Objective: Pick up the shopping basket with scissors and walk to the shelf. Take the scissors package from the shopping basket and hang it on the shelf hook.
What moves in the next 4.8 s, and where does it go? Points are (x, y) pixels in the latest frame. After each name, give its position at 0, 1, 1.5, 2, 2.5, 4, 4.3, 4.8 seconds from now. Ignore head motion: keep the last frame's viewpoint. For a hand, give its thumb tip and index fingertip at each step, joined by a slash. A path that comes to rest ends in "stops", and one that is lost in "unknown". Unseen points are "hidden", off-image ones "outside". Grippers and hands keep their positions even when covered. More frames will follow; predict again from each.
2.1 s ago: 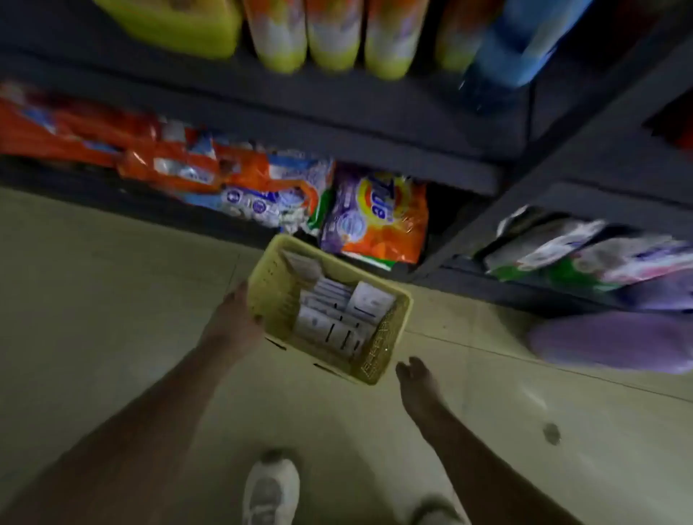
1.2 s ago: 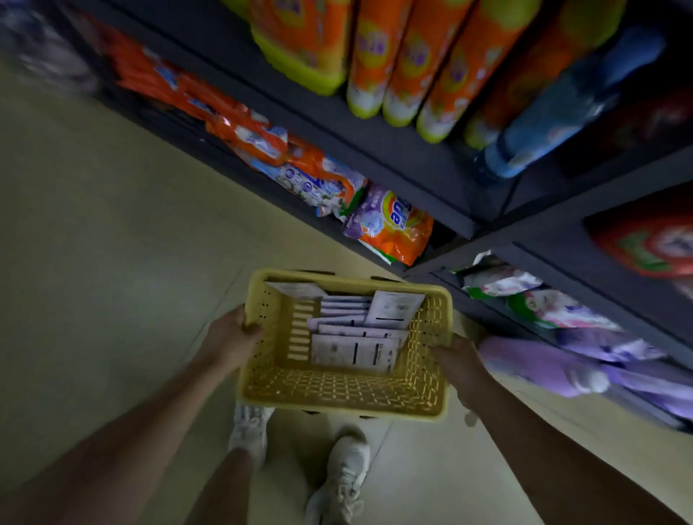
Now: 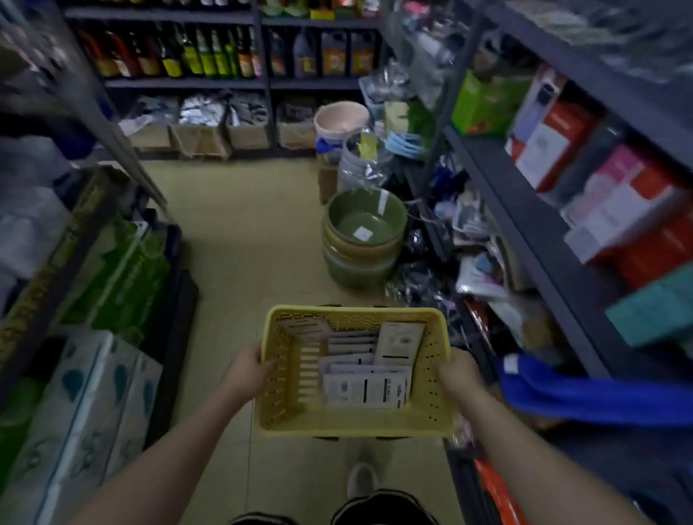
yellow plastic shopping basket: (355, 371) (282, 114) (296, 72) (331, 86) (346, 94) (335, 49) stops
left hand: (278, 361)/(282, 351) (237, 96)/(241, 99) (269, 51)/(271, 54) (327, 61)/(326, 57) (343, 70)/(347, 71) (349, 50)/(360, 39) (348, 12)/(354, 13) outside
right hand: (436, 367)/(426, 370) (321, 105)/(317, 107) (327, 73)/(330, 75) (347, 102)/(348, 108) (355, 108)/(358, 111) (354, 43)/(360, 52) (346, 21)/(352, 19) outside

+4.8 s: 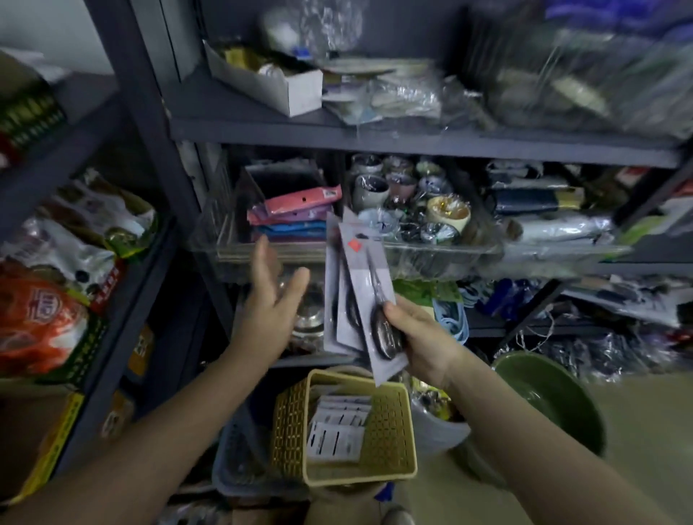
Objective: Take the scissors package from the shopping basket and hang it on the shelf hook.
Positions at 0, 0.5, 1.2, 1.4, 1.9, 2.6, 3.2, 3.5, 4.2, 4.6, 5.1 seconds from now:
carded scissors package: (371, 298) (368, 149) outside outside outside outside hidden hidden hidden hidden hidden
left hand: (320, 267)/(296, 238) (340, 182)/(319, 121) outside outside outside outside outside outside outside outside outside
right hand: (381, 310)/(355, 300) (364, 175)/(364, 167) outside outside outside outside outside outside outside outside outside

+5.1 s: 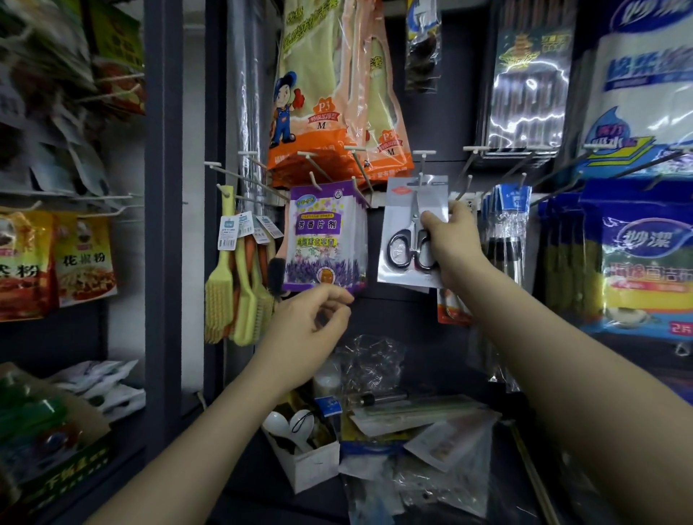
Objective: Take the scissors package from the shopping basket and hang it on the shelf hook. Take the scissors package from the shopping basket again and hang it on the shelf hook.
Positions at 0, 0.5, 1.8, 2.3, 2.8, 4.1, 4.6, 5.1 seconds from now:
left hand: (348, 306)/(357, 298) (346, 306)/(357, 300) outside outside outside outside outside outside
right hand: (426, 213)/(427, 208) (426, 226)/(434, 227) outside outside outside outside outside outside

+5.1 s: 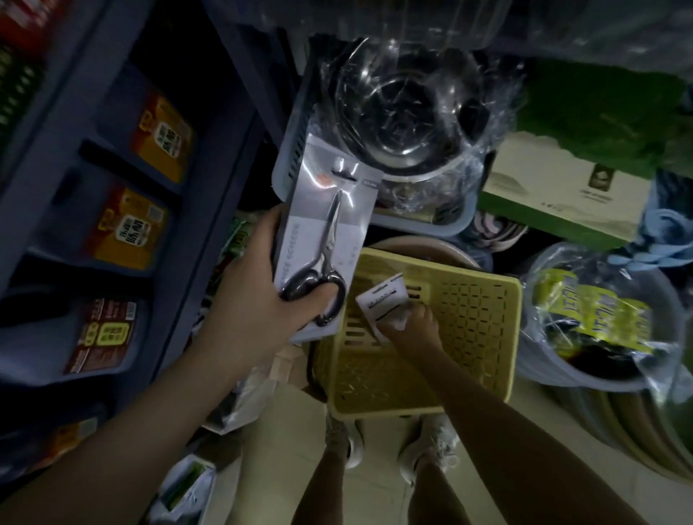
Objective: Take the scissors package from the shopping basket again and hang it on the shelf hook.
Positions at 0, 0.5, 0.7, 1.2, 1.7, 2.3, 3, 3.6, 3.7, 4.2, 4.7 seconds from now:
carded scissors package: (384, 305) (407, 304) (468, 233) hidden hidden hidden hidden hidden hidden hidden hidden
carded scissors package: (325, 238) (298, 241) (320, 200) hidden hidden hidden hidden hidden hidden hidden hidden
left hand: (335, 287)/(308, 209) (324, 272)/(297, 205) (361, 227)/(335, 174) unknown
right hand: (378, 322)/(407, 300) (425, 309)/(421, 307) (490, 259)/(490, 238) unknown

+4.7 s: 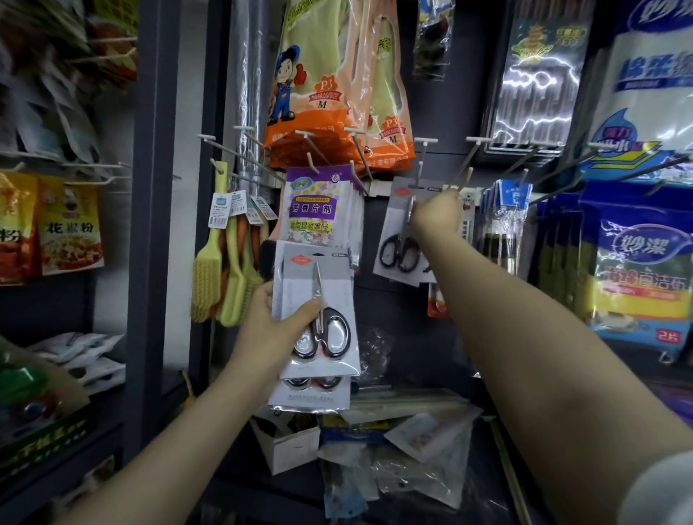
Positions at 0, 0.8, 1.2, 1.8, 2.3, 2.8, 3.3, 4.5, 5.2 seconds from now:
carded scissors package: (318, 311) (308, 323) (334, 286) (409, 212) (409, 218) (396, 230) (405, 238) stops
carded scissors package: hidden (188, 424) (235, 393) (302, 279) (297, 281) (278, 289) (300, 328) (419, 210) (414, 214)
carded scissors package: hidden hidden hidden hidden hidden hidden (300, 389) (331, 262) (344, 264)
carded scissors package: hidden (289, 271) (302, 249) (322, 192) (315, 195) (301, 216) (312, 244) (316, 183) (328, 179)
left hand: (323, 301)/(301, 281) (336, 367)/(310, 276) (340, 342)/(312, 264) (349, 282)/(306, 213) (340, 282)/(308, 212) (322, 302)/(293, 239) (342, 314)/(323, 260) (320, 248)/(320, 224) (330, 254)/(330, 229)
right hand: (425, 205)/(444, 195) (352, 307)/(337, 320) (357, 288)/(351, 280) (415, 205)/(414, 206) (425, 211)/(421, 217) (412, 234)/(428, 221) (355, 286)/(344, 293) (429, 171)/(440, 178) (429, 160)/(433, 168)

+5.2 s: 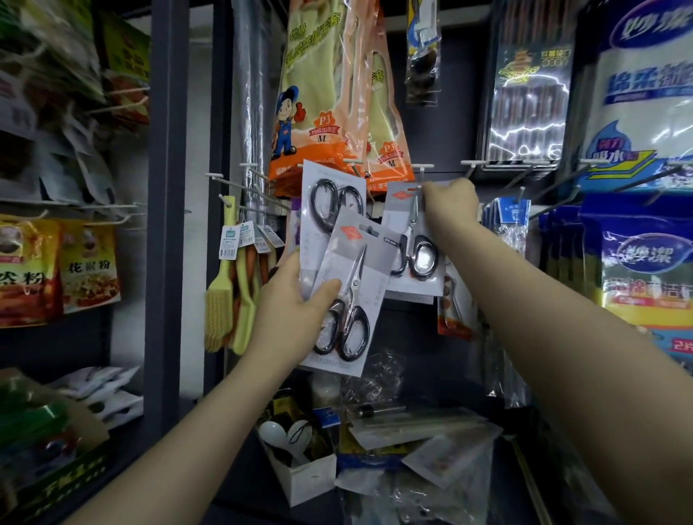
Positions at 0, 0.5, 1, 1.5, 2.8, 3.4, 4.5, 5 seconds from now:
carded scissors package: (415, 240) (395, 247) (376, 248) (376, 248) (376, 248) hidden hidden hidden
carded scissors package: (350, 292) (337, 316) (321, 335) (395, 309) (399, 251) (416, 251) (416, 251) hidden
carded scissors package: (330, 211) (319, 235) (308, 255) (304, 323) (308, 301) (326, 333) (359, 351) (416, 241)
left hand: (336, 282)/(335, 257) (325, 301)/(330, 279) (312, 323)/(311, 305) (288, 334)/(300, 327) (292, 305)/(299, 303) (282, 326)/(283, 325) (349, 349)/(352, 320) (375, 267)/(382, 263)
right hand: (427, 183)/(432, 190) (429, 207)/(436, 220) (371, 291)/(364, 301) (403, 268)/(414, 252) (423, 211)/(429, 219) (370, 293)/(370, 292) (370, 306)/(359, 299) (432, 184)/(436, 192)

